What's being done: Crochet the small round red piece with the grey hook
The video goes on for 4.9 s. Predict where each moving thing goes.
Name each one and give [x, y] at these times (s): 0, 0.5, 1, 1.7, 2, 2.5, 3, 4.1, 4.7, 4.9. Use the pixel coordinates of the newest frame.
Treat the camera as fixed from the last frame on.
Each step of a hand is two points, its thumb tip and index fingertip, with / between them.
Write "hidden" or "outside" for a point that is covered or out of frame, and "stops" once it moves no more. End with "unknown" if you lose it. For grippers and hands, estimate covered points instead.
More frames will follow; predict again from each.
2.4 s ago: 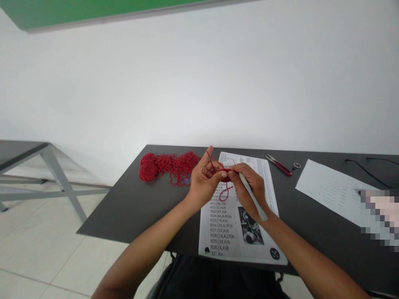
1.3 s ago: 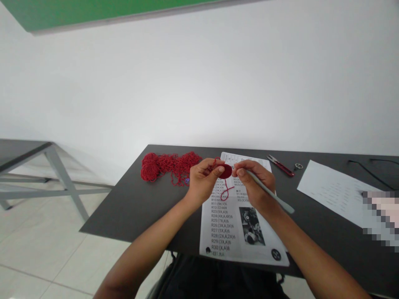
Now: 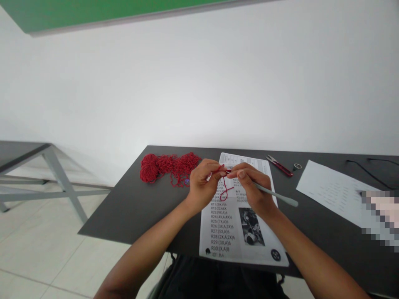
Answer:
grey crochet hook: [263, 189] [261, 188] [257, 188] [254, 182] [251, 180] [252, 181] [258, 186] [256, 184] [255, 191] [249, 197]
small round red crochet piece: [224, 173] [229, 176] [229, 178] [228, 179] stops
left hand: [228, 172]/[227, 171] [229, 174]/[219, 147] [231, 176]/[209, 142] [234, 185]/[206, 143] [233, 185]/[207, 147] [233, 185]/[209, 146] [222, 171]/[210, 142] [205, 156]/[200, 172] [232, 175]/[226, 151] [232, 174]/[224, 152]
right hand: [239, 172]/[227, 180] [237, 171]/[238, 171] [233, 175]/[236, 172] [232, 181]/[239, 177] [232, 181]/[239, 178] [232, 183]/[239, 180] [230, 176]/[232, 175] [227, 178]/[230, 175] [228, 176]/[229, 175] [229, 181]/[226, 178]

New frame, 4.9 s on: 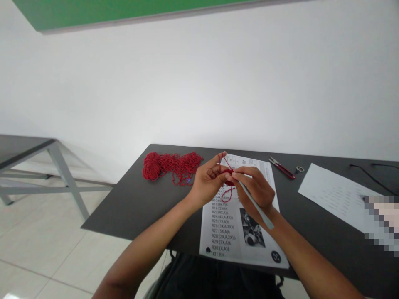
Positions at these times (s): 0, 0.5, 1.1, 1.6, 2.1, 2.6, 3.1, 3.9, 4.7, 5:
grey crochet hook: [251, 198] [253, 194] [262, 187] [258, 188] [247, 196] [261, 185] [251, 190] [250, 193] stops
small round red crochet piece: [229, 179] [225, 176] [226, 175] [225, 175] [227, 174] [227, 173] [218, 171] [217, 171] [214, 167] [214, 168]
left hand: [234, 175]/[227, 152] [229, 172]/[223, 151] [227, 172]/[221, 149] [224, 172]/[223, 150] [233, 172]/[224, 155] [229, 171]/[219, 150] [224, 167]/[220, 149] [221, 161]/[219, 149] [220, 163]/[220, 154] [222, 161]/[219, 152]

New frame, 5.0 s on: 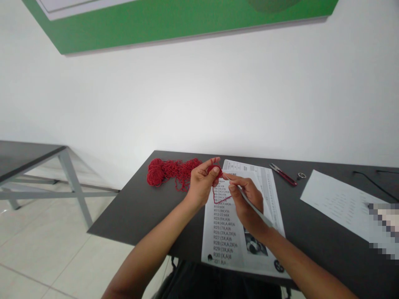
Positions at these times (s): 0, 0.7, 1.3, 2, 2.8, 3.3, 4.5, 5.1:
grey crochet hook: [248, 200] [241, 204] [250, 195] [258, 188] [255, 197] [253, 205] [256, 200] [262, 194]
small round red crochet piece: [216, 174] [210, 172] [214, 173] [230, 182] [229, 179] [227, 188] [228, 184] [229, 185]
left hand: [223, 167]/[220, 159] [223, 167]/[222, 164] [220, 167]/[222, 168] [228, 176]/[226, 167] [227, 185]/[237, 176] [232, 179]/[230, 165] [228, 174]/[235, 172] [230, 183]/[234, 164]
right hand: [230, 185]/[229, 182] [226, 191]/[225, 191] [231, 186]/[230, 186] [239, 175]/[235, 178] [232, 179]/[231, 183] [231, 189]/[231, 192] [233, 184]/[224, 184] [240, 183]/[235, 181]

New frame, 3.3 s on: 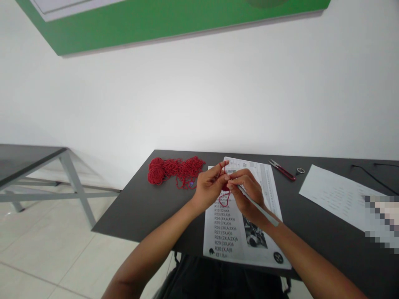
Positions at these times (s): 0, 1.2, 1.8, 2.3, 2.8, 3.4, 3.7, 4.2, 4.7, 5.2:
grey crochet hook: [251, 199] [254, 194] [259, 189] [255, 188] [253, 184] [251, 183] [254, 187] [260, 194] [256, 189] [255, 194]
small round red crochet piece: [226, 184] [226, 180] [228, 181] [224, 183] [224, 183] [220, 182] [218, 181] stops
left hand: [230, 175]/[228, 162] [226, 170]/[233, 168] [229, 179]/[232, 160] [232, 178]/[231, 163] [232, 181]/[229, 160] [229, 180]/[225, 158] [227, 180]/[225, 158] [224, 182]/[228, 161] [225, 183]/[228, 159] [225, 181]/[225, 159]
right hand: [230, 184]/[229, 187] [231, 180]/[223, 180] [238, 178]/[233, 176] [231, 182]/[228, 179] [238, 180]/[232, 179] [241, 176]/[234, 178] [238, 181]/[231, 181] [238, 183]/[231, 185] [244, 179]/[236, 180] [237, 186]/[230, 183]

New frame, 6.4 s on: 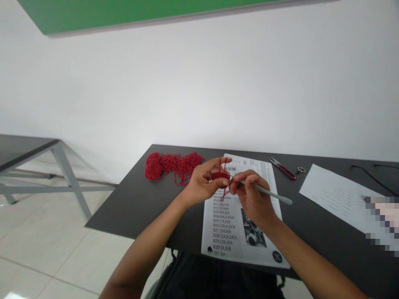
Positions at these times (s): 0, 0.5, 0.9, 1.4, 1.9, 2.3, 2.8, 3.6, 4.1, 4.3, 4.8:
grey crochet hook: [260, 189] [260, 191] [255, 200] [266, 191] [259, 188] [266, 190] [262, 188] [260, 193] [261, 195] [261, 197] [263, 188]
left hand: [232, 185]/[230, 160] [230, 182]/[228, 160] [231, 181]/[228, 159] [233, 182]/[230, 159] [229, 183]/[229, 160] [233, 186]/[233, 162] [231, 185]/[233, 158] [224, 183]/[229, 158] [220, 179]/[231, 161] [219, 178]/[231, 163] [221, 177]/[235, 168]
right hand: [249, 176]/[235, 183] [242, 177]/[232, 183] [228, 186]/[230, 183] [256, 186]/[238, 182] [243, 179]/[237, 181] [255, 184]/[239, 181] [241, 177]/[238, 180] [237, 186]/[237, 184] [234, 192]/[236, 187] [232, 194]/[233, 189] [248, 176]/[241, 185]

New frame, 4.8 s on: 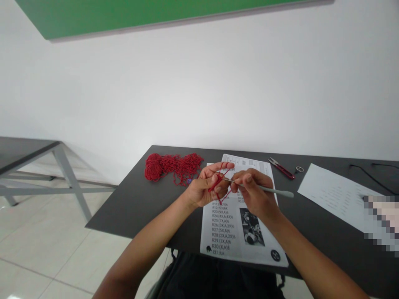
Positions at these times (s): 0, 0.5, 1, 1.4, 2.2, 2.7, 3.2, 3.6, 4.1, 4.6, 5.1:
grey crochet hook: [259, 187] [254, 182] [257, 199] [249, 204] [254, 205] [263, 188] [255, 182] [258, 185] [259, 193] [258, 199] [256, 191]
small round red crochet piece: [216, 182] [222, 182] [228, 177] [230, 177] [232, 175] [226, 182] [225, 184] [222, 181] [221, 180] stops
left hand: [219, 177]/[232, 168] [227, 183]/[230, 162] [232, 180]/[231, 160] [233, 179]/[230, 159] [229, 173]/[232, 158] [233, 181]/[231, 157] [230, 188]/[230, 157] [226, 183]/[225, 154] [225, 183]/[224, 154] [219, 175]/[228, 158] [218, 174]/[225, 156]
right hand: [245, 176]/[238, 185] [246, 165]/[239, 179] [238, 179]/[235, 185] [231, 185]/[231, 184] [234, 180]/[233, 180] [240, 179]/[238, 181] [243, 179]/[241, 181] [249, 178]/[236, 175] [246, 187]/[233, 181] [235, 191]/[230, 183] [249, 181]/[233, 180]

